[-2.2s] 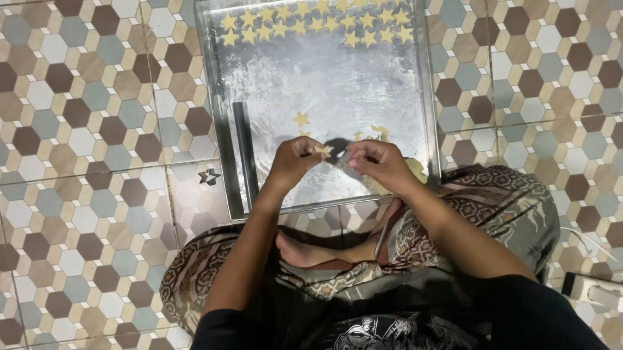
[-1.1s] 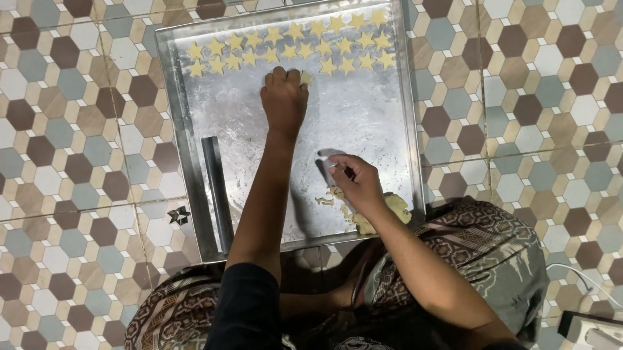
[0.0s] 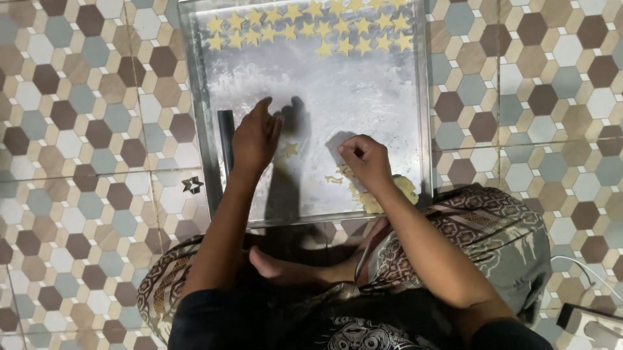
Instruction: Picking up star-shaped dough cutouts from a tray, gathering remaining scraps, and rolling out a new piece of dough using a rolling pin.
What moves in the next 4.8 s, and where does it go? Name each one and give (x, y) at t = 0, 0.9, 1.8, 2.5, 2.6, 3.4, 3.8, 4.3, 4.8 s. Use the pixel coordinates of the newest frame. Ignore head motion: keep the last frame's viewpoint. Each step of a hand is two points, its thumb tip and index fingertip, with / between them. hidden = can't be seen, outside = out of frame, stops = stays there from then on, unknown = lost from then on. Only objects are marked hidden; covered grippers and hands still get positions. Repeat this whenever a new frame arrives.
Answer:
star-shaped dough cutout: hidden (264, 178) (271, 175) (254, 203) (254, 206) (264, 221) (254, 210) (264, 159) (293, 67)
left hand: (278, 121)/(268, 102) (246, 204)/(247, 197) (233, 212)/(237, 201) (238, 219)/(236, 186) (249, 226)/(245, 188) (257, 209)/(256, 213) (258, 205)/(259, 201) (268, 160)/(268, 154) (279, 72)/(266, 58)
right hand: (343, 149)/(342, 152) (286, 192)/(283, 183) (282, 184)/(285, 181) (265, 199)/(266, 198) (269, 200)/(269, 201) (287, 208)/(290, 208) (355, 188)/(354, 186) (390, 167)/(385, 159) (363, 151)/(359, 144)

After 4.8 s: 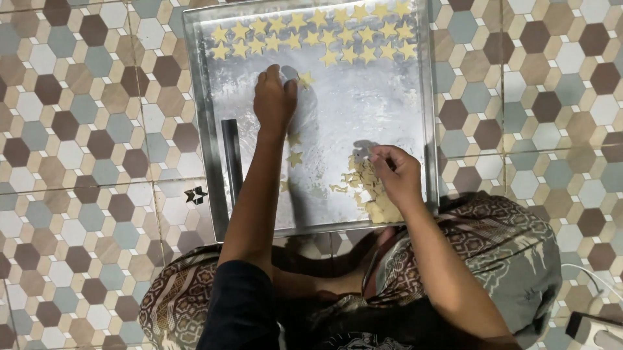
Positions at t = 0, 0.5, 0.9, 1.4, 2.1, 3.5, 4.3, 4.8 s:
star-shaped dough cutout: (306, 79) (302, 69) (308, 65) (305, 64) (304, 64) (311, 59) stops
left hand: (290, 83)/(278, 70) (296, 78)/(294, 65) (296, 72)/(302, 62) (292, 62)/(297, 48) (301, 71)/(298, 66) (269, 197)/(275, 185) (268, 193)/(273, 189) (266, 191)/(269, 193)
right hand: (377, 159)/(372, 153) (367, 156)/(362, 149) (364, 158)/(361, 150) (364, 159)/(361, 152) (362, 161)/(360, 154) (296, 203)/(291, 189) (287, 201)/(286, 197) (287, 199)/(287, 196)

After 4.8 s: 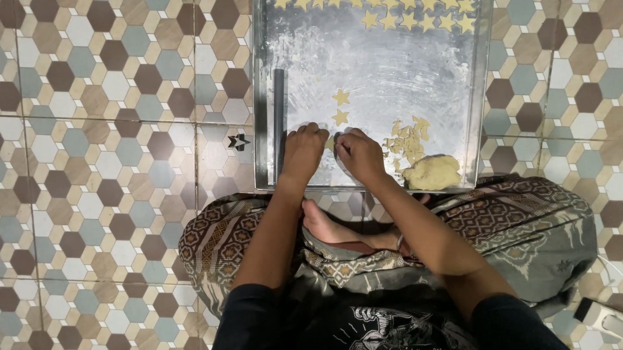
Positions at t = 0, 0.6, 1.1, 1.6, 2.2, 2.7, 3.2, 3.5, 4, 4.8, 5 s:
star-shaped dough cutout: (330, 143) (331, 138) (332, 137) (344, 138) (340, 75) (347, 33) (354, 19) (354, 15) (353, 11) (359, 12) (360, 13)
left hand: (318, 139)/(321, 141) (302, 129)/(308, 124) (314, 144)/(313, 125) (337, 141)/(340, 134) (350, 79)/(349, 72) (350, 44)/(341, 22) (359, 25)/(354, 10) (352, 22)/(356, 5) (357, 17)/(365, 7) (354, 14)/(360, 3) (355, 14)/(360, 2)
right hand: (339, 148)/(339, 145) (332, 147)/(338, 136) (332, 137)/(338, 132) (349, 138)/(356, 133) (397, 152)/(396, 145) (381, 146)/(378, 142) (379, 142)/(374, 140) (378, 142)/(374, 140) (378, 142)/(373, 140) (376, 147)/(373, 141) (375, 148)/(373, 141)

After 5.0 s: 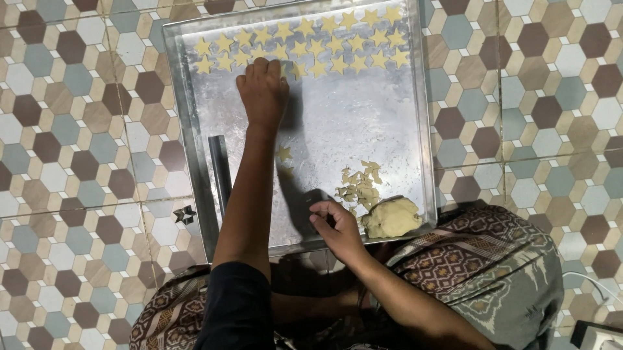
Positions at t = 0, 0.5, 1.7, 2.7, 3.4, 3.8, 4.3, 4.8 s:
left hand: (273, 79)/(276, 68) (273, 131)/(269, 108) (275, 186)/(275, 188) (284, 193)/(281, 184) (287, 182)/(280, 188) (280, 182)/(280, 194) (281, 187)/(285, 183) (276, 178)/(277, 165)
right hand: (313, 221)/(311, 213) (316, 214)/(311, 206) (295, 191)/(295, 184) (296, 183)/(299, 176) (320, 189)/(324, 178) (347, 221)/(347, 212) (340, 222)/(339, 213) (339, 222)/(337, 214)

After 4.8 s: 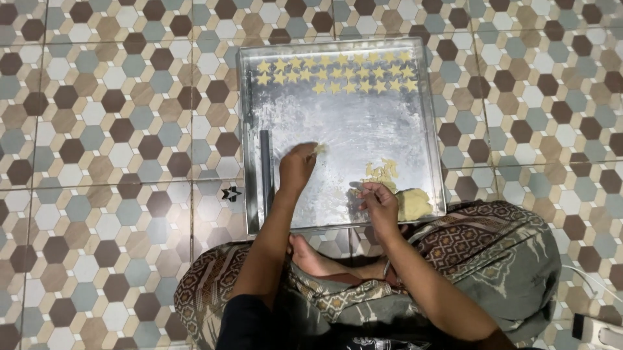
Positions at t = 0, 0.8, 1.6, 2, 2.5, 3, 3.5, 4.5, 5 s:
star-shaped dough cutout: (319, 149) (303, 99) (303, 96) (302, 91) (300, 85) stops
left hand: (314, 156)/(316, 145) (292, 103)/(282, 88) (303, 97)/(301, 92) (301, 93)/(301, 87) (300, 87)/(301, 85) (301, 87)/(300, 81) (307, 121)/(307, 113) (306, 147)/(306, 140) (307, 145)/(304, 140)
right hand: (366, 191)/(364, 187) (349, 185)/(346, 179) (344, 178)/(340, 175) (343, 176)/(340, 173) (342, 179)/(337, 173) (342, 178)/(338, 173) (343, 175)/(337, 173) (345, 180)/(341, 181) (343, 180)/(339, 182)

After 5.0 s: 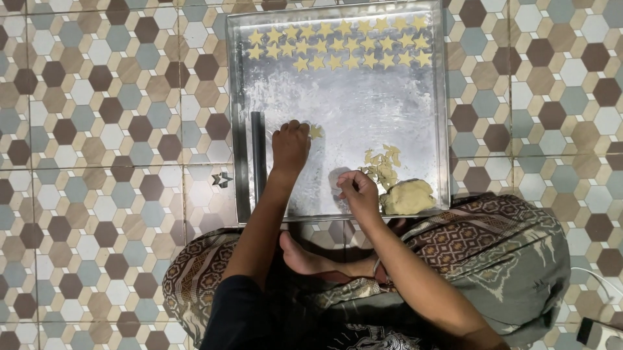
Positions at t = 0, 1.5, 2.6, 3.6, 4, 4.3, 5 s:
left hand: (307, 138)/(304, 132) (256, 180)/(252, 183) stops
right hand: (343, 181)/(339, 182) (325, 141)/(314, 135) (312, 144)/(311, 136) (311, 144)/(314, 133) (304, 148)/(310, 138) (308, 141)/(309, 130) (307, 145)/(305, 139)

